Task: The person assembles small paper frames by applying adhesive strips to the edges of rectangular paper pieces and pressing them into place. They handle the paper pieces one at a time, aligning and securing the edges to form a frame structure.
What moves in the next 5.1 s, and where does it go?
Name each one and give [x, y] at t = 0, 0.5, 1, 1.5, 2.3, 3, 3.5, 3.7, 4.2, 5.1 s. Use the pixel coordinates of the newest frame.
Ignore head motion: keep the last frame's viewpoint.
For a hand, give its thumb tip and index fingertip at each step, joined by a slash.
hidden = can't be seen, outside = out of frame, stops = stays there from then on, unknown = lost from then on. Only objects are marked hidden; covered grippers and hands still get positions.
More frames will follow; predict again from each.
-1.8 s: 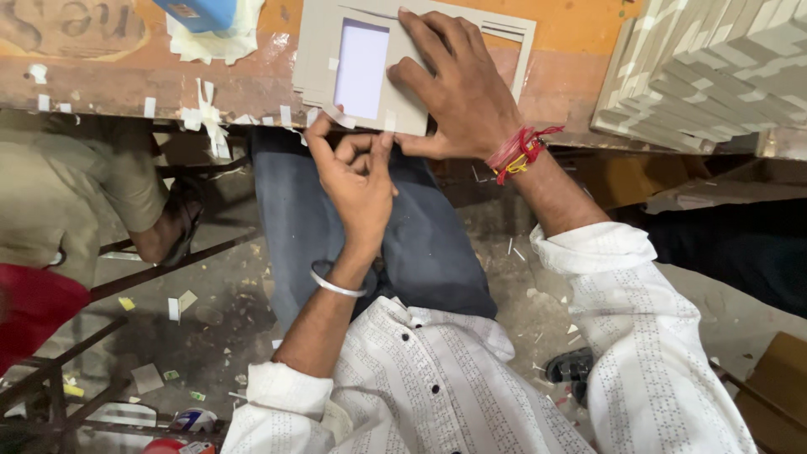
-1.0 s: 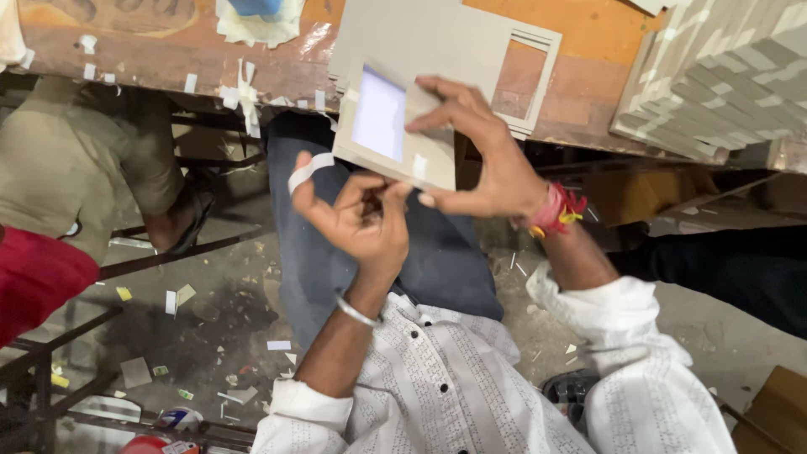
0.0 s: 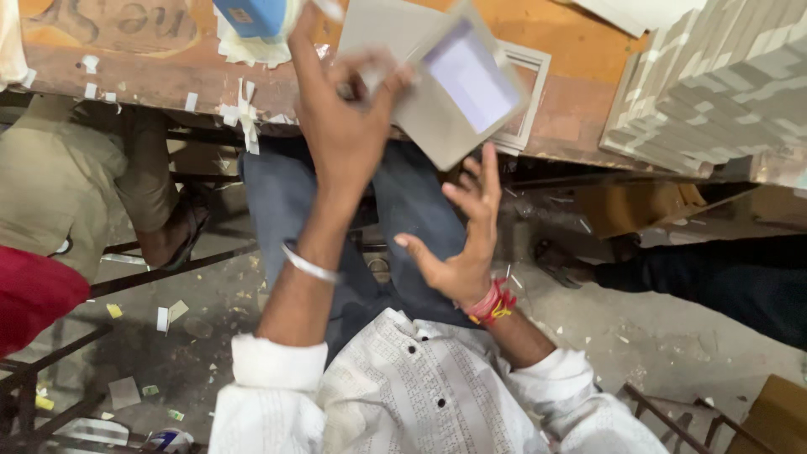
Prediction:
taped grey cardboard window box: [454, 86] [464, 107] [458, 90] [443, 89] [442, 92] [449, 91] [446, 92] [449, 100] [445, 104] [447, 111]
short white tape strip: [327, 8] [381, 66] [382, 69] [361, 87] [387, 101] [391, 102] [377, 106] [375, 142] [421, 146] [424, 149]
short white tape strip: [428, 130] [451, 67] [448, 51] [440, 51] [438, 52] [448, 53] [444, 55] [444, 63] [439, 66] [443, 73]
left hand: [401, 76]/[318, 23] [448, 165]/[384, 59] [424, 138]/[376, 62] [414, 130]/[352, 74] [409, 135]/[380, 87] [408, 130]/[383, 88] [403, 136]/[367, 93] [390, 147]/[382, 138] [425, 148]/[377, 111] [421, 159]/[389, 115]
right hand: [398, 233]/[450, 185] [452, 163]/[473, 80] [452, 145]/[455, 71] [450, 145]/[458, 92] [459, 150]/[479, 134] [461, 148]/[478, 133] [459, 158]/[462, 130] [461, 161]/[465, 134] [465, 163]/[465, 137] [466, 172]/[463, 143]

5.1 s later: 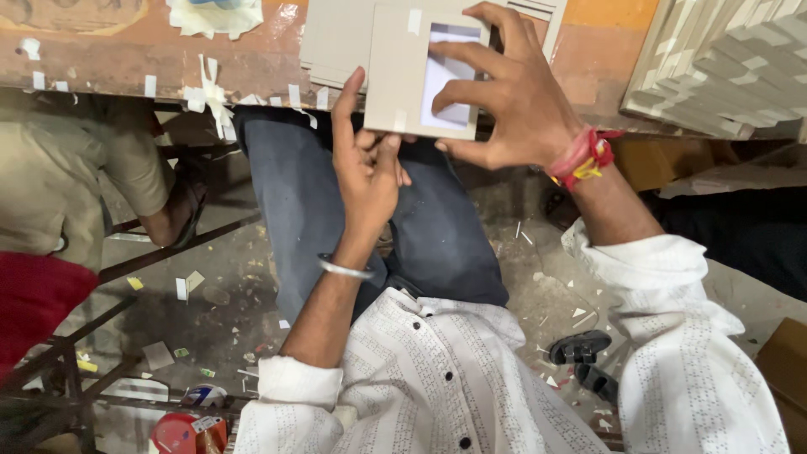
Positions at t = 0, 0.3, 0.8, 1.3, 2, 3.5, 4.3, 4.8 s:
taped grey cardboard window box: [424, 71] [407, 225] [385, 149] [363, 70] [382, 62] hidden hidden hidden
short white tape strip: [400, 121] [416, 259] [356, 197] [318, 51] [334, 43] hidden hidden hidden
short white tape strip: [414, 21] [375, 177] [406, 98] [408, 54] [425, 48] hidden hidden hidden
left hand: [397, 132]/[353, 81] [392, 241]/[322, 193] [352, 197]/[278, 174] [334, 131]/[262, 93] [351, 167]/[339, 152] [387, 193]/[383, 193] [408, 223]/[403, 214] [429, 256]/[424, 234]
right hand: [451, 145]/[445, 111] [448, 279]/[427, 234] [391, 233]/[397, 194] [408, 181]/[426, 132] [409, 129]/[407, 111] outside [527, 101]/[532, 85] [500, 114]/[510, 109]

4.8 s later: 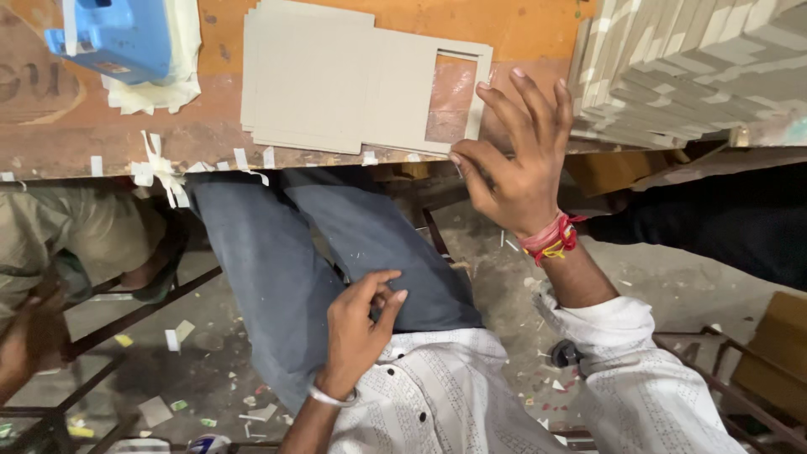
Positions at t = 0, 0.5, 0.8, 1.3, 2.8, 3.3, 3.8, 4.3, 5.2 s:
grey and white cardboard blank with window: [366, 86] [366, 86] [366, 86] [364, 180] outside [404, 301] [393, 387] [396, 345] [309, 40]
left hand: [403, 294]/[396, 273] [423, 248]/[421, 240] [435, 241]/[432, 233] [332, 225]/[338, 225] [350, 426]/[367, 427] [300, 332]/[322, 278] [397, 335]/[403, 321] [378, 335]/[377, 329] [346, 149]/[337, 145]
right hand: [451, 155]/[460, 151] [460, 169]/[464, 160] [467, 177]/[469, 168] [411, 315]/[418, 291] [503, 428]/[496, 435] [456, 255]/[441, 239] [404, 294]/[395, 278] [410, 257]/[407, 239] [379, 187]/[380, 125]

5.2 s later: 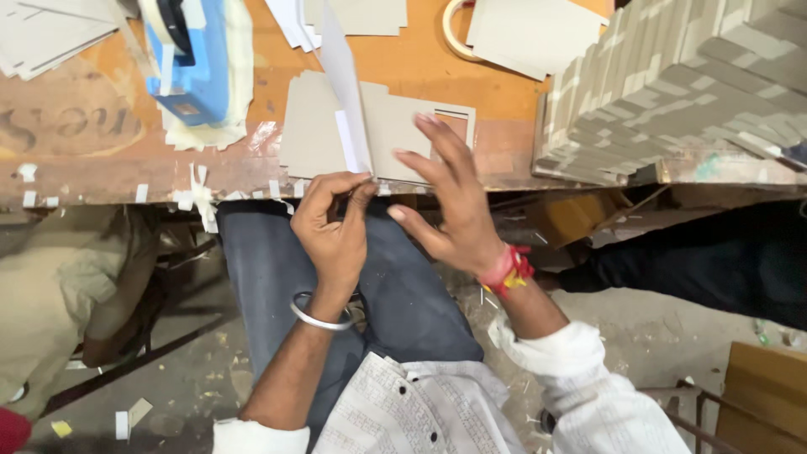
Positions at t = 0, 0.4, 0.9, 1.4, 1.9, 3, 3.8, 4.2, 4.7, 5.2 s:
grey and white cardboard blank with window: [345, 95] [378, 86] [381, 95] [381, 81] [380, 84] [380, 106] [389, 110] [389, 112] [396, 114] [410, 123]
short white tape strip: hidden hidden hidden hidden [113, 85] [291, 120] [312, 115] [328, 115] [326, 124] [298, 153]
short white tape strip: hidden hidden hidden hidden hidden [376, 175] [386, 175] [390, 170] [396, 169] [388, 176]
left hand: [368, 179]/[360, 176] [375, 175]/[372, 179] [367, 178]/[359, 175] [145, 54]/[147, 56] [136, 91]/[132, 109] [374, 176]/[285, 122] [382, 171]/[309, 118] [386, 175]/[327, 118] [385, 183]/[327, 125] [344, 186]/[309, 157]
right hand: [396, 209]/[404, 154] [373, 178]/[365, 142] [372, 172]/[364, 147] [377, 163]/[369, 143] [376, 165]/[368, 144] [371, 176]/[364, 147] [374, 178]/[368, 148] [395, 194]/[381, 141] [378, 178]/[409, 123] [391, 200]/[419, 160]

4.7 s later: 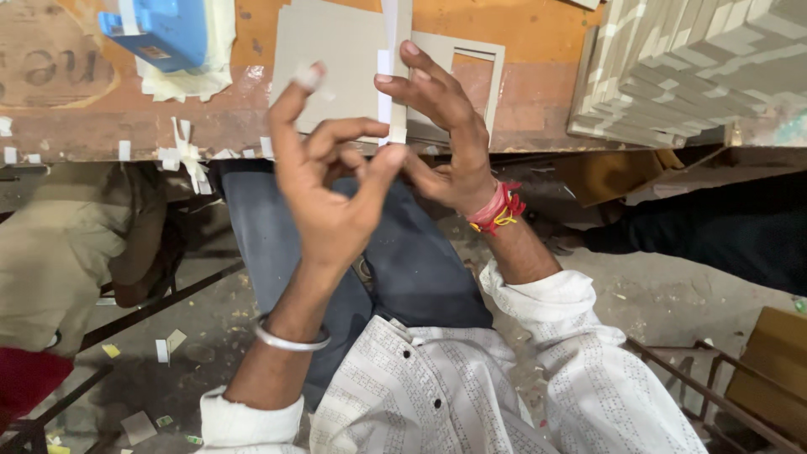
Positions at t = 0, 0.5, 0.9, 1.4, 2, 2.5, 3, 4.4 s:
grey and white cardboard blank with window: [396, 61] [416, 69] [432, 71] [402, 71] [396, 64] [403, 68] [403, 71] [404, 75]
short white tape strip: [309, 78] [284, 113] [301, 218] [277, 175] [321, 111] [297, 123] [340, 157] [377, 141]
short white tape strip: [397, 132] [389, 140] [383, 145] [375, 152] [391, 142] [381, 152] [378, 139] hidden
left hand: [386, 148]/[310, 79] [340, 151]/[298, 116] [337, 237]/[302, 212] [353, 194]/[275, 166] [387, 141]/[316, 87] [370, 151]/[301, 91] [347, 160]/[351, 162] [378, 142]/[332, 81]
right hand: [378, 143]/[410, 74] [396, 166]/[426, 119] [384, 179]/[389, 157] [382, 149]/[399, 146] [390, 147]/[400, 142] [383, 156]/[374, 127] [376, 147]/[373, 111] [377, 148]/[372, 111]

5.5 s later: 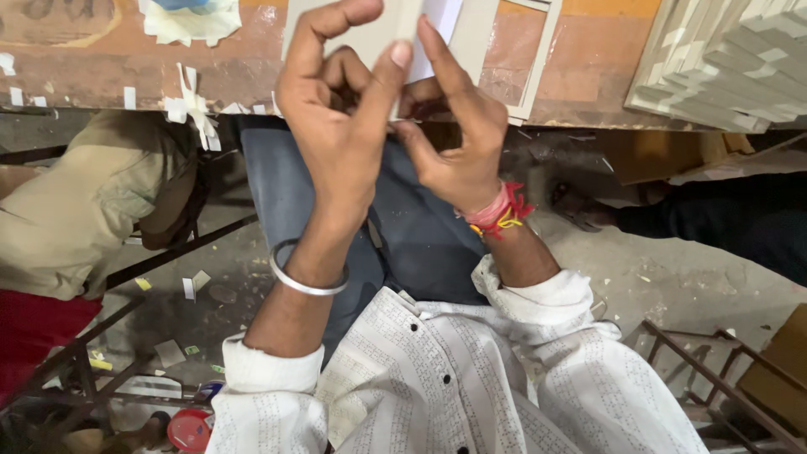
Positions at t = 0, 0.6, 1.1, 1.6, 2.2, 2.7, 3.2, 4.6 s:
grey and white cardboard blank with window: [422, 32] [424, 118] [421, 224] [420, 14] [419, 21] [422, 30] [405, 33] [419, 37]
left hand: [401, 58]/[373, 27] [391, 200]/[375, 157] [398, 233]/[370, 176] [389, 105]/[358, 19] [417, 104]/[363, 29] [419, 104]/[341, 20] [418, 102]/[328, 18] [356, 83]/[313, 52]
right hand: [404, 122]/[432, 36] [454, 153]/[508, 90] [438, 184]/[439, 174] outside outside outside [423, 70]/[432, 34] [430, 106]/[421, 79]

